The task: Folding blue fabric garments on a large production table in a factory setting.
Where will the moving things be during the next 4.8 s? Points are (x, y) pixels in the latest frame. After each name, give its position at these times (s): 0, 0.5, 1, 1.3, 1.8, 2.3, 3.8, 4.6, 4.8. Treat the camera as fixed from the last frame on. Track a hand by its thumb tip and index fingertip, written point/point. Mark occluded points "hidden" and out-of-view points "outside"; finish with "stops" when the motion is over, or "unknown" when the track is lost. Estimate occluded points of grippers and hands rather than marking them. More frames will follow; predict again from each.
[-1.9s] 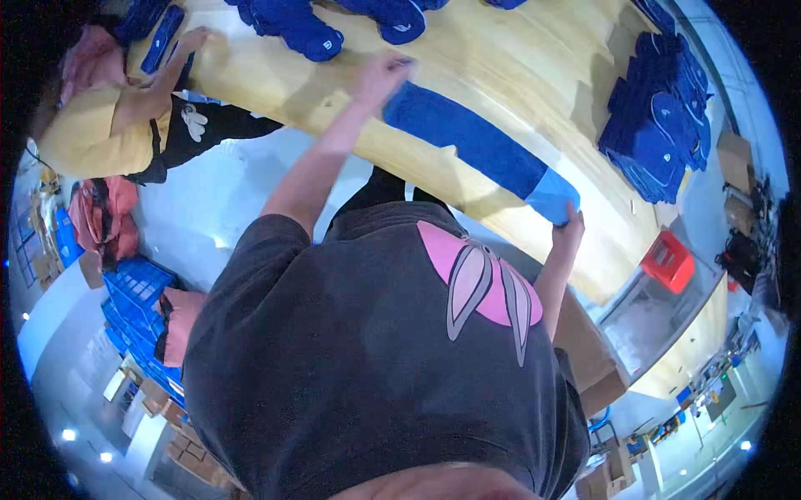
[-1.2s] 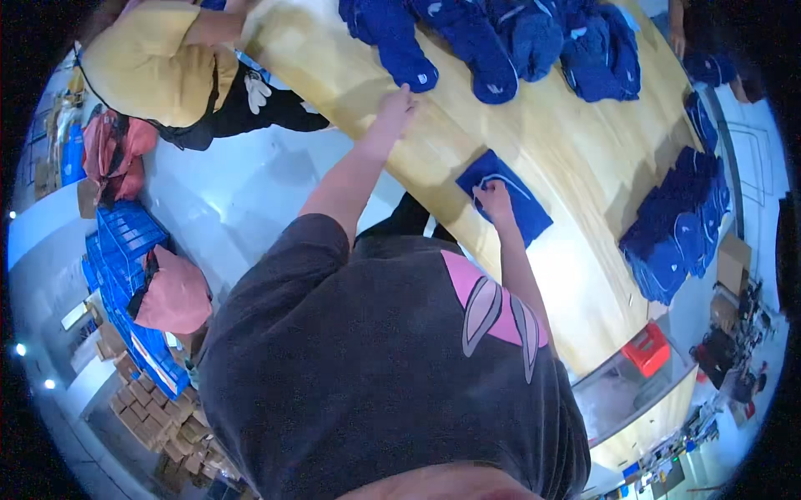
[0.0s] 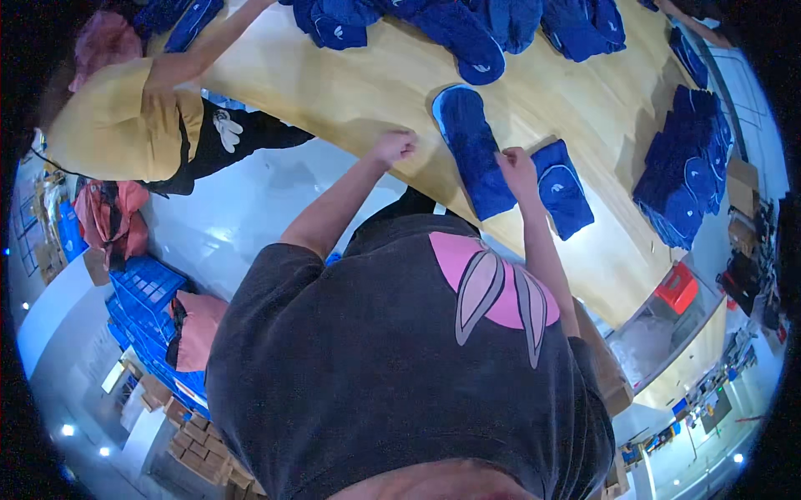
navy garment with light blue end: (474, 150) (474, 131) (473, 147) (466, 119) (442, 121) (458, 127) (551, 181) (559, 189) (559, 189)
navy garment with white logo: (468, 45) (468, 45) (468, 45) (468, 45) (468, 45) (468, 45) (468, 45) (474, 101) (462, 139)
left hand: (429, 138)/(435, 137) (444, 119)/(441, 117) (431, 105)/(432, 100) (315, 117)/(318, 111) (306, 118)/(308, 114) (434, 129)/(430, 121) (515, 121)/(511, 113) (459, 119)/(457, 111) (440, 163)/(442, 154)
right hand: (497, 156)/(504, 155) (465, 142)/(475, 132) (490, 108)/(486, 109) (604, 184)/(597, 168) (553, 143)/(553, 142) (449, 173)/(450, 156) (570, 230)/(569, 228) (532, 186)/(530, 183) (491, 163)/(489, 159)

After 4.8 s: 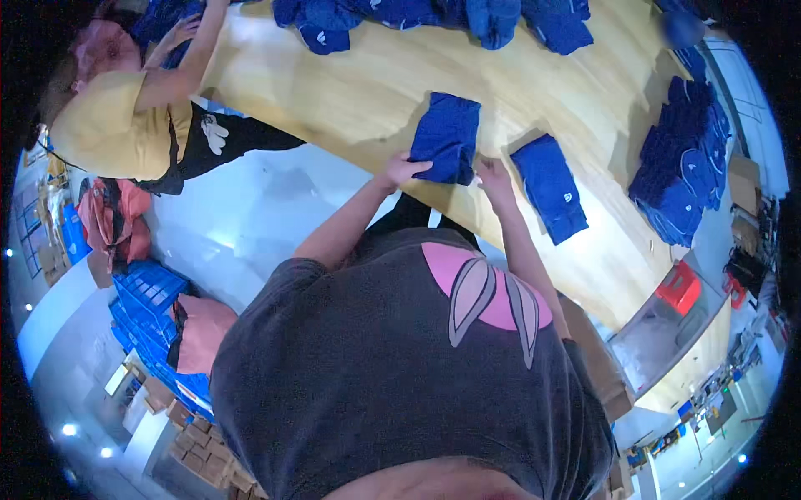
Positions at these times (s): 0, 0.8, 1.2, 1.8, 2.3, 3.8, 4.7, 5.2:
navy garment with white logo: (446, 139) (418, 139) (451, 145) (572, 206) (552, 192) (552, 192) (552, 192) hidden
navy garment with white logo: hidden hidden hidden hidden hidden (431, 129) (581, 172) (560, 192)
left hand: (428, 164)/(430, 155) (378, 96)/(373, 90) (442, 116)/(438, 101) (543, 170)/(552, 151) (513, 74)/(496, 57) (371, 136)/(371, 124) (514, 141)/(537, 139) (529, 178)/(544, 161)
right hand: (478, 163)/(478, 159) (459, 180)/(457, 191) (490, 177)/(487, 178) (582, 223)/(595, 222) (553, 208)/(568, 198) (485, 154)/(484, 130) (587, 241)/(598, 210) (556, 237)/(577, 221)

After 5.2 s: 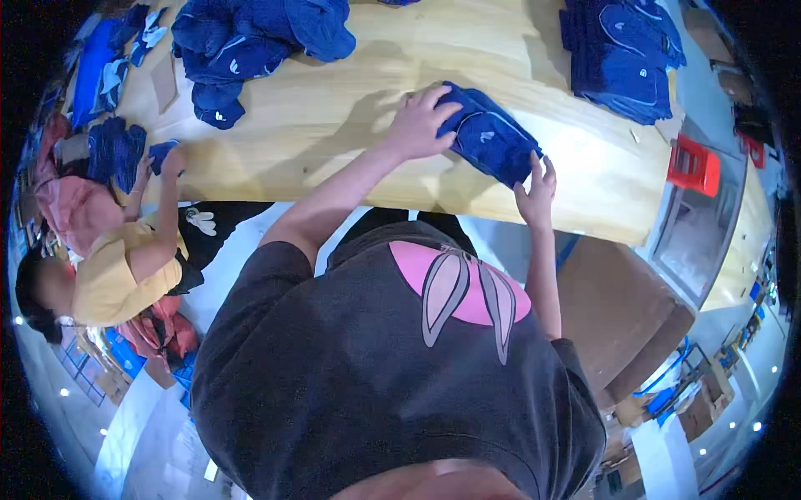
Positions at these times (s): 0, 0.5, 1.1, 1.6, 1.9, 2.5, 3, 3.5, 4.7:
navy garment with white logo: (489, 134) (473, 137) stops
navy garment with light blue end: (322, 29) (322, 29) (338, 79) (324, 132) (319, 149) (317, 160) (335, 145) (345, 126) (342, 142)
left hand: (452, 136)/(459, 112) (413, 66)/(390, 47) (330, 121)/(337, 112) (281, 217)/(278, 215) (274, 232)/(269, 229) (241, 227)/(243, 220) (262, 213)/(265, 212) (288, 160)/(285, 156) (310, 156)/(308, 154)
right hand: (518, 181)/(531, 154) (499, 162)/(505, 139) (444, 135)/(440, 119) (413, 80)/(420, 53) (424, 76)/(409, 59) (421, 38)/(425, 38) (453, 52)/(469, 53) (435, 53)/(440, 53) (380, 127)/(386, 119)

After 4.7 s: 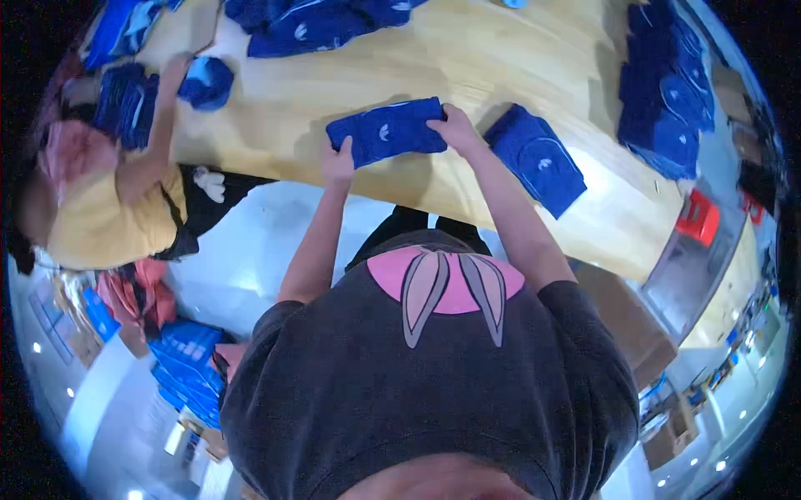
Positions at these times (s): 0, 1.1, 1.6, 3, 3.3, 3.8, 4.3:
navy garment with light blue end: (388, 131) (520, 146) stops
navy garment with white logo: hidden outside outside (371, 142) (370, 158) (372, 151) (381, 152)
left hand: (350, 139)/(347, 137) (373, 29)/(359, 32) outside (337, 167)/(337, 159) (338, 179)/(338, 173) (338, 169)/(321, 160) (343, 157)/(334, 149)
right hand: (432, 124)/(437, 117) (512, 151)/(527, 128) (506, 124)/(529, 99) (411, 106)/(423, 101) (385, 129)/(394, 120) (414, 139)/(419, 134) (427, 154)/(430, 145)

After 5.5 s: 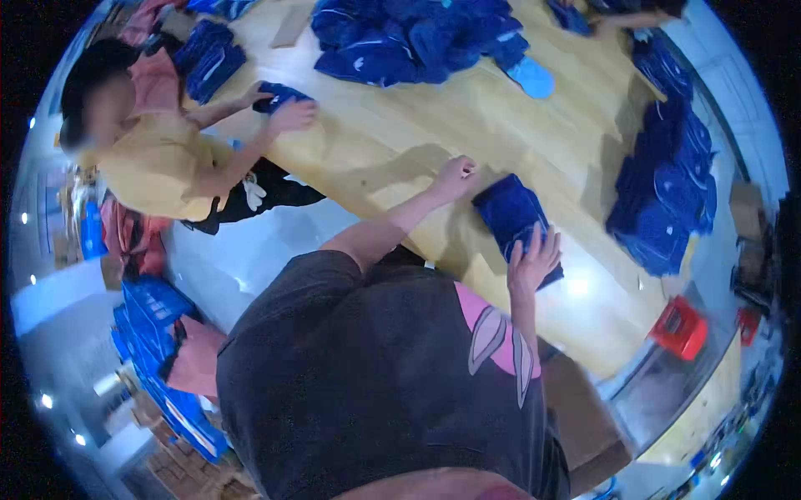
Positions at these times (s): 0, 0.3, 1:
navy garment with white logo: (516, 225) (524, 242) (524, 242)
navy garment with white logo: (363, 64) (363, 64) (385, 164)
left hand: (471, 174)/(471, 166) (398, 81)/(386, 62) (395, 215)/(395, 208)
right hand: (520, 243)/(538, 226) (526, 258)/(537, 238) (497, 230)/(499, 213)

